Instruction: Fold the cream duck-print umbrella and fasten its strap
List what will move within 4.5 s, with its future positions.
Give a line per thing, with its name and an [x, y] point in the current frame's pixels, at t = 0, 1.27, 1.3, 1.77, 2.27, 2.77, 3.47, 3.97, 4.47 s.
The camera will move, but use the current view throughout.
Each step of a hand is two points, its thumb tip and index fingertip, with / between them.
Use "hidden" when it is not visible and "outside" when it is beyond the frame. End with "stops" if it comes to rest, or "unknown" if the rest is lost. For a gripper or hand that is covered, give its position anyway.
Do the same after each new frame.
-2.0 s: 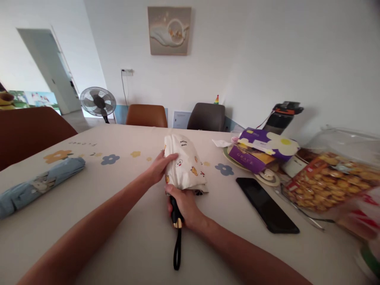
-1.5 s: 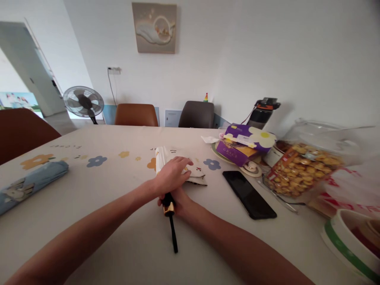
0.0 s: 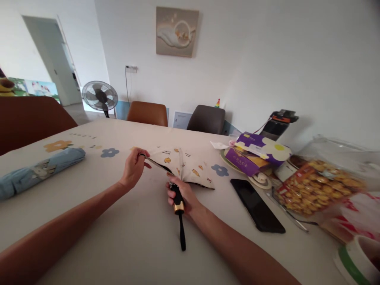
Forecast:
cream duck-print umbrella: [178, 169] [175, 165] [175, 165] [179, 164] [179, 164] [177, 164] [184, 163] [182, 171] [178, 166]
left hand: [144, 156]/[147, 155] [149, 158]/[157, 156] [154, 158]/[163, 156] [167, 147]/[165, 143] [182, 156]/[179, 156] [177, 153]/[175, 152] [181, 151]/[182, 151] [176, 156]/[177, 150] [204, 173]/[209, 173]
right hand: [169, 176]/[169, 180] [171, 177]/[173, 187] [170, 177]/[173, 187] [172, 178]/[173, 186] [168, 183]/[170, 192] [166, 179]/[165, 186] [166, 182]/[168, 193] [167, 177]/[168, 185] [169, 180]/[170, 182]

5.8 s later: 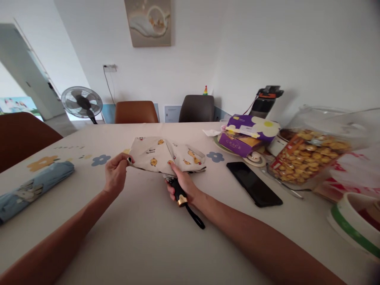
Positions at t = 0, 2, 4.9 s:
cream duck-print umbrella: [167, 160] [171, 158] [185, 147]
left hand: [127, 162]/[133, 163] [146, 145]/[145, 149] unknown
right hand: [172, 162]/[169, 180] [167, 172]/[170, 179] [175, 161]/[175, 169]

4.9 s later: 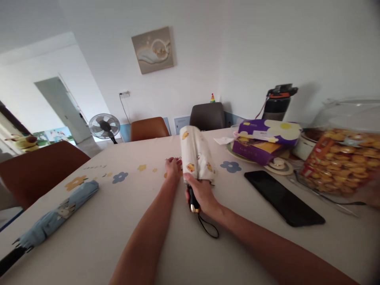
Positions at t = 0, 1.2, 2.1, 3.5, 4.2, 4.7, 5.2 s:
cream duck-print umbrella: [194, 162] [187, 165] [187, 168] [179, 174] stops
right hand: [185, 176]/[186, 184] [182, 187]/[185, 195] [181, 182]/[184, 189] [178, 185]/[184, 197] stops

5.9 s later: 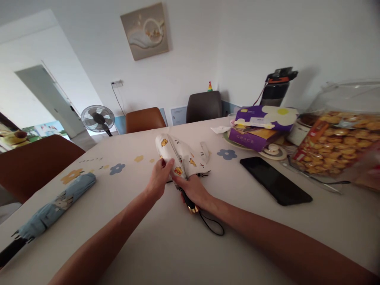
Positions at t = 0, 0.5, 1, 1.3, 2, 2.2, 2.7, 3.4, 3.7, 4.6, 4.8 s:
left hand: [175, 159]/[175, 163] [168, 153]/[169, 151] [165, 152]/[166, 149] [168, 154]/[173, 155] [157, 152]/[164, 157] [151, 157]/[150, 156] [151, 157]/[152, 156] [157, 160]/[159, 159] [157, 159]/[157, 160] [160, 161]/[160, 159] [159, 163]/[159, 160]
right hand: [172, 175]/[175, 182] [169, 181]/[174, 187] [169, 180]/[168, 181] [172, 178]/[167, 189] [174, 178]/[173, 188] [175, 176]/[173, 188] [176, 176]/[172, 189] [179, 173]/[173, 179] [178, 173]/[173, 179] [177, 174]/[171, 183] [173, 180]/[169, 188]

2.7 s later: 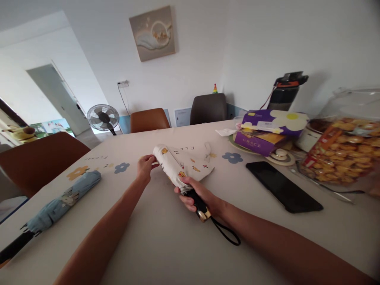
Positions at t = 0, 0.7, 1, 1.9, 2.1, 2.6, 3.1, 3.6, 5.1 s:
cream duck-print umbrella: [180, 171] [182, 169] [182, 169] [180, 169] [178, 171] [177, 173] [184, 171] [188, 169] [180, 169]
left hand: [156, 157]/[156, 156] [162, 161]/[163, 160] [161, 160]/[161, 161] [164, 162]/[164, 160] [164, 163]/[163, 160] [165, 153]/[170, 154] unknown
right hand: [181, 178]/[177, 190] [184, 175]/[177, 181] [183, 175]/[178, 181] [182, 176]/[176, 184] [178, 182]/[174, 189] [174, 187]/[176, 200] [177, 182]/[180, 190] [179, 179]/[180, 185] [181, 173]/[179, 190]

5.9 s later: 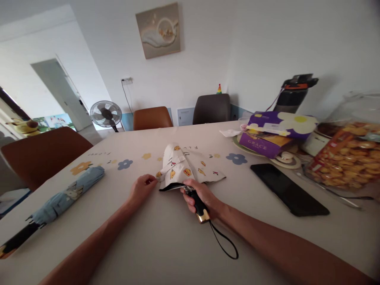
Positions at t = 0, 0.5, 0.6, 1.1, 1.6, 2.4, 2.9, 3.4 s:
left hand: [156, 180]/[155, 180] [146, 176]/[147, 174] [138, 175]/[136, 169] [168, 185]/[170, 180] [166, 191]/[170, 189] [156, 188]/[162, 185] [180, 159]/[181, 163] [178, 155]/[183, 155]
right hand: [184, 181]/[184, 191] [183, 182]/[183, 193] [184, 182]/[184, 192] [182, 182]/[183, 194] [181, 178]/[184, 194] [181, 187]/[186, 198] [181, 188]/[185, 199] [177, 186]/[179, 194]

